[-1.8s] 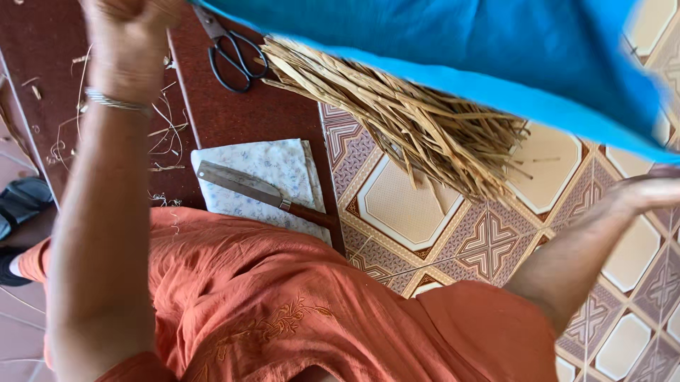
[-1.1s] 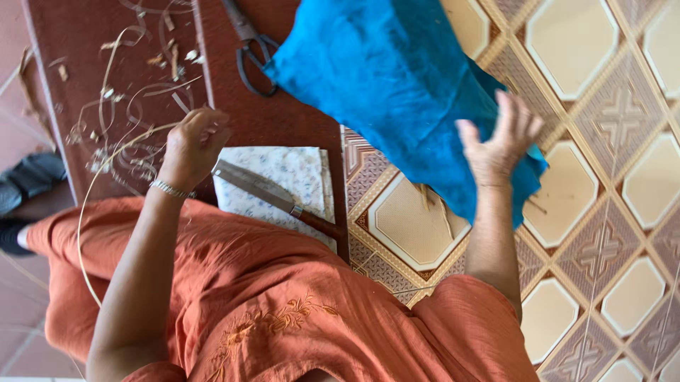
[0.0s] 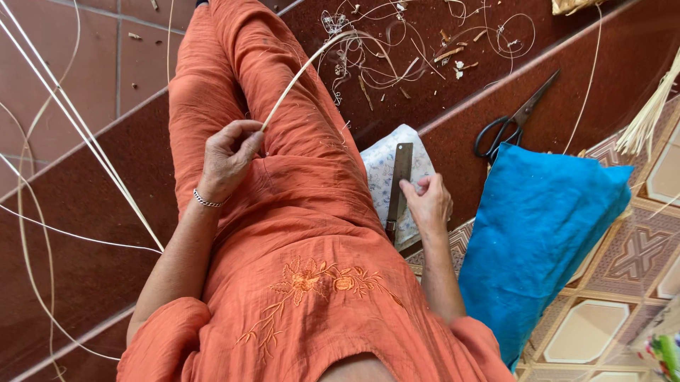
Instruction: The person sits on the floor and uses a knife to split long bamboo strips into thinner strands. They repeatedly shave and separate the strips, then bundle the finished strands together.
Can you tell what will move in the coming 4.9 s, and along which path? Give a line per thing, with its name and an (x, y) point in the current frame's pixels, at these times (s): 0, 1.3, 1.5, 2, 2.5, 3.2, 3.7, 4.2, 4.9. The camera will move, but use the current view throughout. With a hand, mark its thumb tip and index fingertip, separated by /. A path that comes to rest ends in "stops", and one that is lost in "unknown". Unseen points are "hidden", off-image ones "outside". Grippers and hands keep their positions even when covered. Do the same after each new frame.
wooden-handled knife: (398, 191) (398, 191) (398, 191) (398, 191) (398, 191) (398, 191) (429, 159) (316, 155) (269, 166)
long thin bamboo strip: (292, 83) (273, 192) (272, 189) (254, 149) (182, 141) (231, 134) (185, 167) (225, 146) (224, 136)
left hand: (263, 134)/(266, 129) (227, 195)/(232, 198) (99, 200)/(81, 177) (159, 253)/(173, 245) (164, 202)/(168, 197) (213, 165)/(217, 158) (167, 193)/(173, 185) (215, 156)/(221, 148) (205, 168)/(209, 162)
right hand: (405, 182)/(421, 183) (324, 146)/(318, 152) (365, 124)/(359, 126) (452, 18)/(444, 11) (386, 138)/(388, 141) (381, 196)/(408, 182) (389, 168)/(394, 164) (241, 143)/(233, 125) (227, 166)/(225, 153)

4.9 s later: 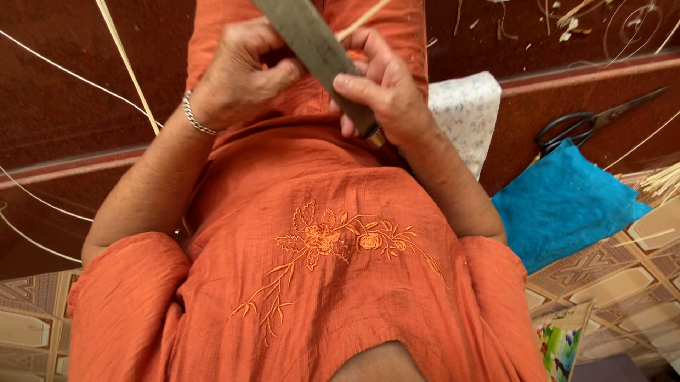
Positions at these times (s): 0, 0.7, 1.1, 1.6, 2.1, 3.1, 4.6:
wooden-handled knife: (335, 74) (367, 69) (450, 41) (327, 92) (316, 93) (377, 44) (362, 64)
long thin bamboo strip: (356, 27) (329, 68) (338, 56) (366, 49) (355, 48) (339, 68) (330, 77)
left hand: (307, 62)/(317, 56) (242, 127)/(251, 123) (212, 137)/(220, 132) (307, 98)/(321, 84) (289, 117)/(296, 112) (233, 163)/(242, 161) (245, 148)/(259, 146)
right hand: (343, 75)/(341, 51) (376, 61)/(376, 35) (450, 8)/outside (339, 101)/(335, 74) (331, 102)/(329, 78) (386, 45)/(393, 25) (378, 64)/(380, 38)

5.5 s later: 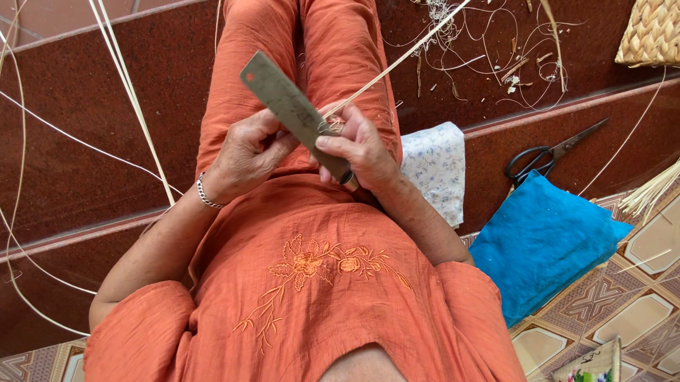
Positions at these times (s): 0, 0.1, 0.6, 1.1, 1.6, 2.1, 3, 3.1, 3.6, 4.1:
wooden-handled knife: (313, 133) (314, 132) (342, 120) (323, 126) (304, 147) (324, 129) (350, 105) (331, 119) (365, 105) (408, 95)
long thin bamboo strip: (345, 103) (345, 102) (319, 128) (325, 71) (322, 105) (304, 140) (323, 120) (353, 95) (334, 119) (333, 116)
left hand: (298, 140)/(300, 132) (295, 142)/(300, 137) (266, 170)/(273, 171) (265, 147)/(267, 145) (271, 160)/(277, 171) (258, 181)/(266, 191) (260, 180)/(268, 168) (284, 164)/(287, 150) (260, 172)/(266, 177) (197, 186)/(206, 187)
right hand: (325, 136)/(326, 116) (326, 134)/(326, 116) (349, 121)/(352, 108) (334, 131)/(324, 96) (312, 146)/(308, 130) (329, 130)/(330, 115) (358, 106)/(365, 90) (341, 121)/(346, 104) (372, 104)/(377, 91) (413, 83)/(422, 73)

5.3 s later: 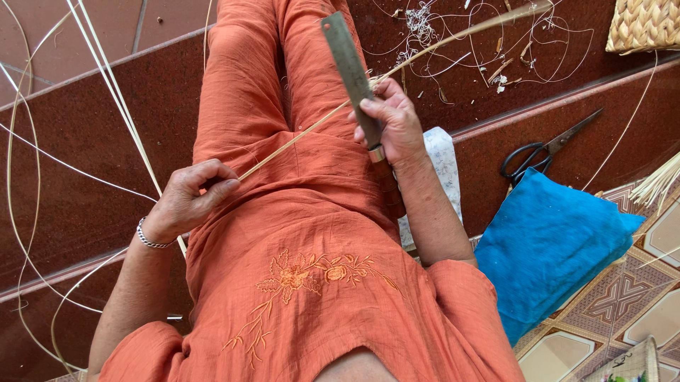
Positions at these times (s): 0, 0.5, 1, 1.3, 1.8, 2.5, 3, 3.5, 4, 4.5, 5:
wooden-handled knife: (363, 106) (425, 99) (314, 154) (414, 100) (298, 157) (287, 170) (316, 133) (336, 117) (285, 159) (289, 155) (318, 123)
long thin bamboo strip: (319, 123) (327, 96) (349, 102) (323, 107) (328, 100) (315, 115) (297, 144) (299, 140) (315, 109) (316, 114) (295, 146)
left hand: (237, 185)/(237, 182) (231, 174)/(241, 171) (274, 156)/(284, 144) (225, 173)/(243, 172) (278, 158)/(288, 154) (270, 170)/(282, 164) (256, 188)/(266, 187) (237, 202)/(249, 204) (275, 160)/(284, 148) (259, 185)/(262, 189) (236, 208)/(241, 210)
right hand: (366, 101)/(373, 88) (431, 73)/(422, 50) (322, 155)/(309, 119) (410, 80)/(407, 47) (306, 157)/(300, 132) (294, 169)/(290, 153) (321, 137)/(321, 118) (337, 116)/(339, 99) (294, 160)/(295, 142) (300, 152)/(303, 138) (326, 120)/(329, 110)

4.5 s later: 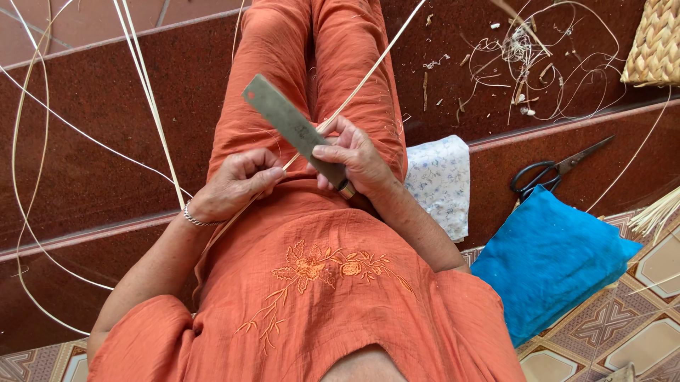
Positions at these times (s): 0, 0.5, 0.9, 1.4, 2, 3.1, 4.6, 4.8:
wooden-handled knife: (311, 146) (343, 117) (342, 126) (372, 118) (427, 94) outside outside outside
long thin bamboo strip: (340, 109) (316, 139) (302, 91) (205, 79) (60, 48) (153, 94) (70, 126) (71, 139)
straight wide bamboo strip: (152, 106) (152, 106) (152, 106) (152, 106) (152, 106) (152, 106) (152, 106) (120, 150)
left hand: (278, 173)/(280, 178) (252, 193)/(255, 196) (254, 143)/(251, 146) (161, 119)/(160, 116) (67, 86)/(65, 94) (85, 88)/(74, 118) (101, 144)/(107, 143) (109, 161)/(112, 166)
right hand: (323, 145)/(326, 131) (352, 115)/(355, 106) (348, 123)/(338, 99) (375, 106)/(364, 88) (424, 60)/(429, 42) outside outside outside

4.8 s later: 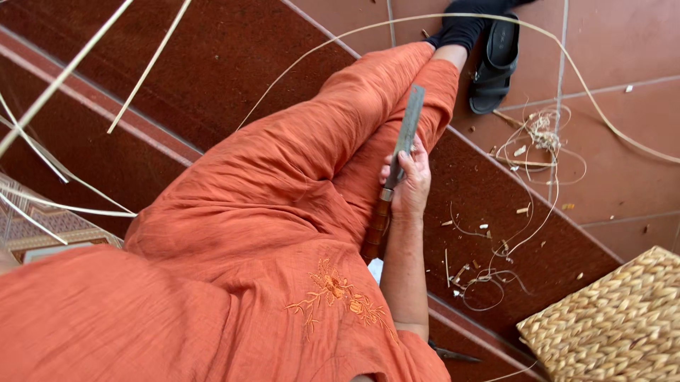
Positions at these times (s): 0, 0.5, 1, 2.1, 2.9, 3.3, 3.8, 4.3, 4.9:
wooden-handled knife: (394, 173) (382, 174) (380, 171) (301, 189) (229, 204) (207, 209) (225, 202) (264, 188) (232, 185)
long thin bamboo strip: (31, 23) (7, 42) outside stops
long thin bamboo strip: (436, 16) (436, 16) (436, 16) (336, 152) (319, 164) (308, 171) (310, 168) (285, 165) (314, 154)
straight wide bamboo strip: (64, 74) (36, 68) stops
left hand: (54, 61)/(54, 65) outside (202, 63)/(198, 51) (182, 167)/(199, 172) (189, 195)/(202, 194) (183, 200)/(195, 198) (144, 197)/(158, 194) (124, 185)/(137, 181) (173, 189)/(178, 191)
right hand: (404, 152)/(414, 131) (396, 141)/(405, 123) (399, 128)/(393, 119) (306, 169)/(317, 144) (229, 202)/(240, 180) (210, 209)/(220, 192) (232, 199)/(240, 186) (267, 182)/(279, 176) (235, 185)/(246, 176)

